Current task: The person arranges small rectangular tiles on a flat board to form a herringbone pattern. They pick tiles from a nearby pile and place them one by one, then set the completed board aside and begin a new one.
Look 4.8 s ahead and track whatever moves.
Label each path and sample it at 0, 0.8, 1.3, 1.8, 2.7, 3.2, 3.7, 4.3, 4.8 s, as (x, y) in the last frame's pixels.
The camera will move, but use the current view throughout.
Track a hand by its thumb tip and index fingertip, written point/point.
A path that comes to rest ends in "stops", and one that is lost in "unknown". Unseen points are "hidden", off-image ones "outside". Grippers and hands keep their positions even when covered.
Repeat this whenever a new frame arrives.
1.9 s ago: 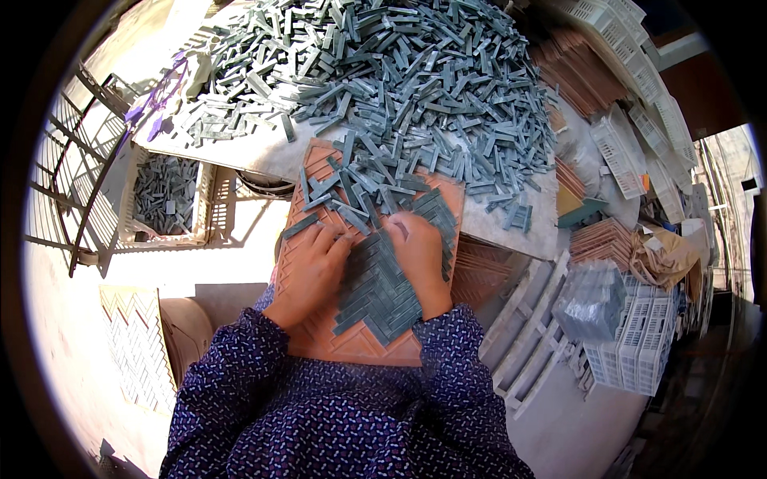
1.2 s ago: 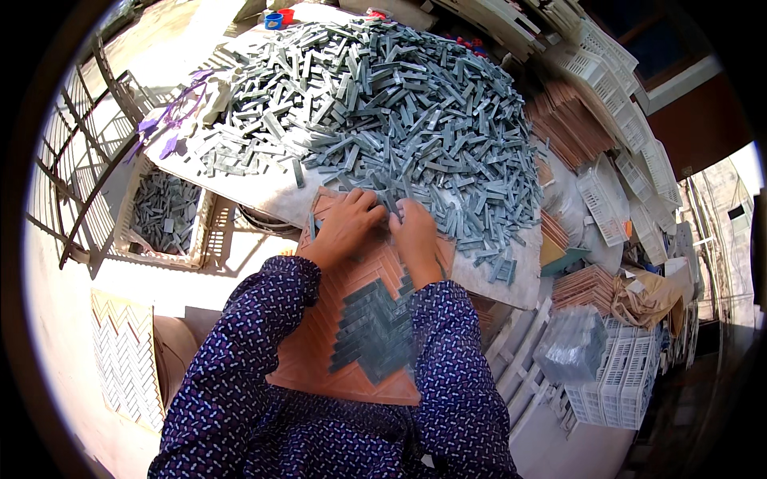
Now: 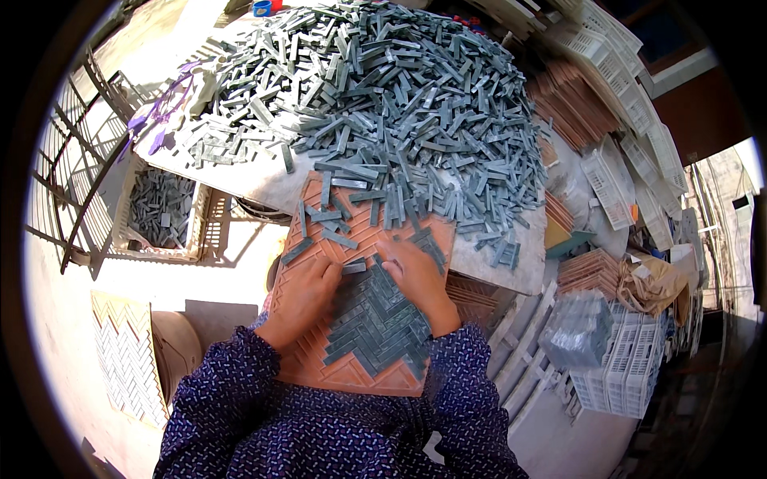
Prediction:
left hand: (334, 284)/(337, 271) (347, 281)/(346, 270) (347, 282)/(352, 269) (347, 283)/(353, 270) (328, 293)/(340, 291) (184, 273)/(185, 261) (149, 219)/(147, 212) (216, 285)/(220, 281) (298, 289)/(301, 279)
right hand: (383, 267)/(379, 244) (394, 260)/(397, 255) (395, 245)/(398, 245) (404, 235)/(410, 228) (397, 250)/(397, 235) (418, 205)/(421, 194) (391, 229)/(387, 221) (388, 239)/(387, 222) (378, 213)/(388, 200)

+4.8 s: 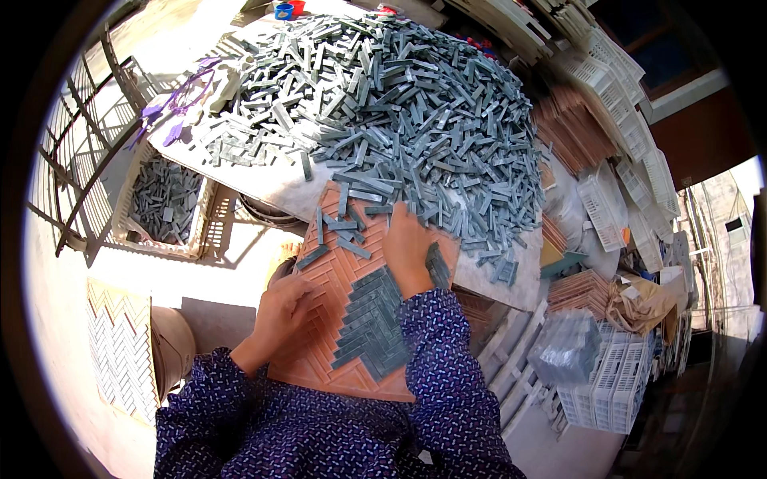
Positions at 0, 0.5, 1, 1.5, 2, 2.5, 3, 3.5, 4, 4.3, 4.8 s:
dark green rectangular tile: (312, 256) (312, 256) (312, 256) (312, 256) (312, 256) (312, 256) (312, 256) (312, 256) (312, 256) (310, 256) (303, 305)
gray-green rectangular tile: (354, 248) (362, 245) (336, 287) (376, 266) (364, 270) (364, 266) (371, 267) (368, 265) hidden hidden hidden
gray-green rectangular tile: (379, 210) (395, 242) (373, 259) (381, 255) (381, 255) (381, 255) (381, 255) (381, 255) hidden hidden hidden
left hand: (310, 294)/(313, 285) (348, 251)/(352, 243) (327, 296)/(326, 283) (364, 278)/(363, 268) (353, 276)/(355, 265) (346, 276)/(347, 264) (348, 278)/(350, 270) (349, 273)/(348, 265) (351, 269)/(350, 265) (304, 267)/(301, 255) (293, 314)/(293, 300)
right hand: (388, 227)/(400, 215) (399, 253)/(394, 239) (383, 261)/(376, 249) (417, 289)/(419, 278) (424, 334)/(425, 328) (426, 336)/(428, 331) (431, 340)/(434, 334) (432, 341)/(435, 335) (424, 338)/(424, 333) (367, 281)/(368, 272) (350, 273)/(350, 265)

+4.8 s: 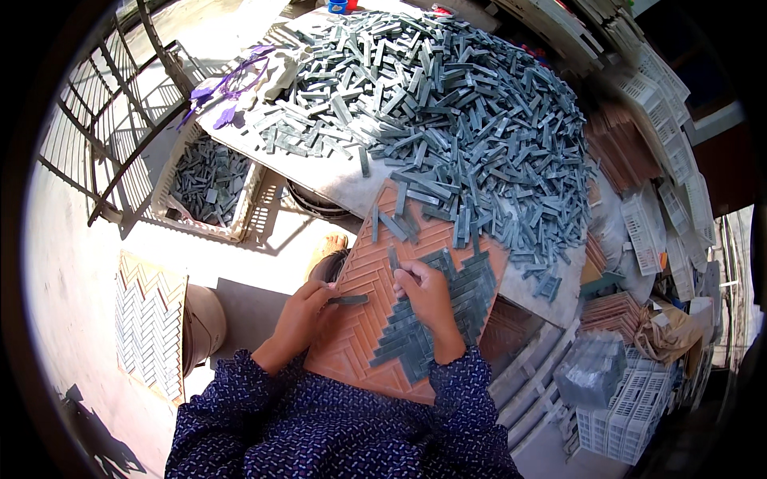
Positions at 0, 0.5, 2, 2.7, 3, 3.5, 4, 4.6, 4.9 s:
dark green rectangular tile: (348, 299) (349, 311) (330, 332) (333, 339) stops
dark green rectangular tile: (375, 225) hidden (362, 343) (358, 348) stops
bunch of gray-green tiles: hidden hidden hidden hidden hidden (426, 198) (440, 205) (419, 233) (418, 232)
left hand: (336, 307)/(338, 294) (336, 318)/(340, 303) (315, 342)/(315, 331) (319, 348)/(315, 342) (326, 346)/(322, 339) (383, 220)/(387, 198) (428, 224)/(448, 183) (386, 246)/(403, 220) (382, 272)/(405, 255)
right hand: (399, 272)/(398, 264) (327, 203)/(325, 177) (357, 354)/(367, 329) (356, 360)/(357, 331) (375, 334)/(379, 316) (444, 214)/(464, 197) (444, 227)/(457, 188) (444, 233)/(455, 209) (452, 273)/(454, 258)

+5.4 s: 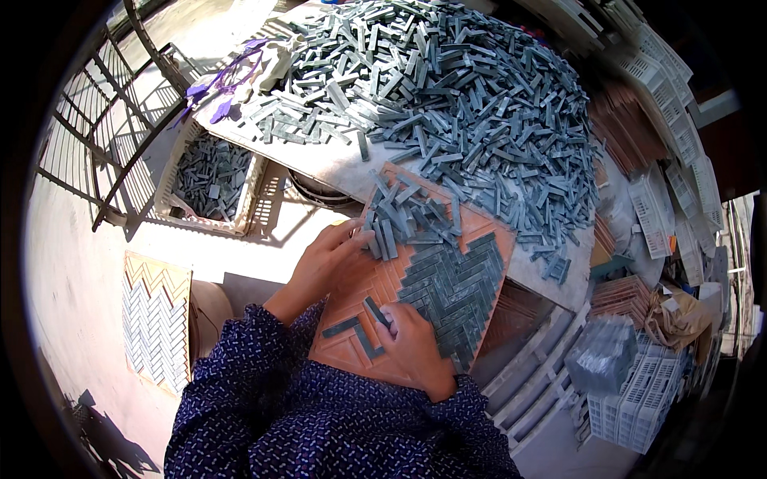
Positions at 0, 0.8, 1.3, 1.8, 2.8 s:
dark green rectangular tile: (376, 311) (368, 328) stops
gray-green rectangular tile: (373, 243) (337, 290) (343, 313) (348, 311) (343, 317)
left hand: (352, 256)/(367, 237) (323, 299)/(323, 288) (330, 324)/(331, 312) (333, 321)/(335, 314) (324, 298)/(327, 293)
right hand: (380, 324)/(384, 306) (368, 323)/(361, 306) (386, 319)/(384, 299) (388, 300)/(389, 290) (370, 305)/(375, 295)

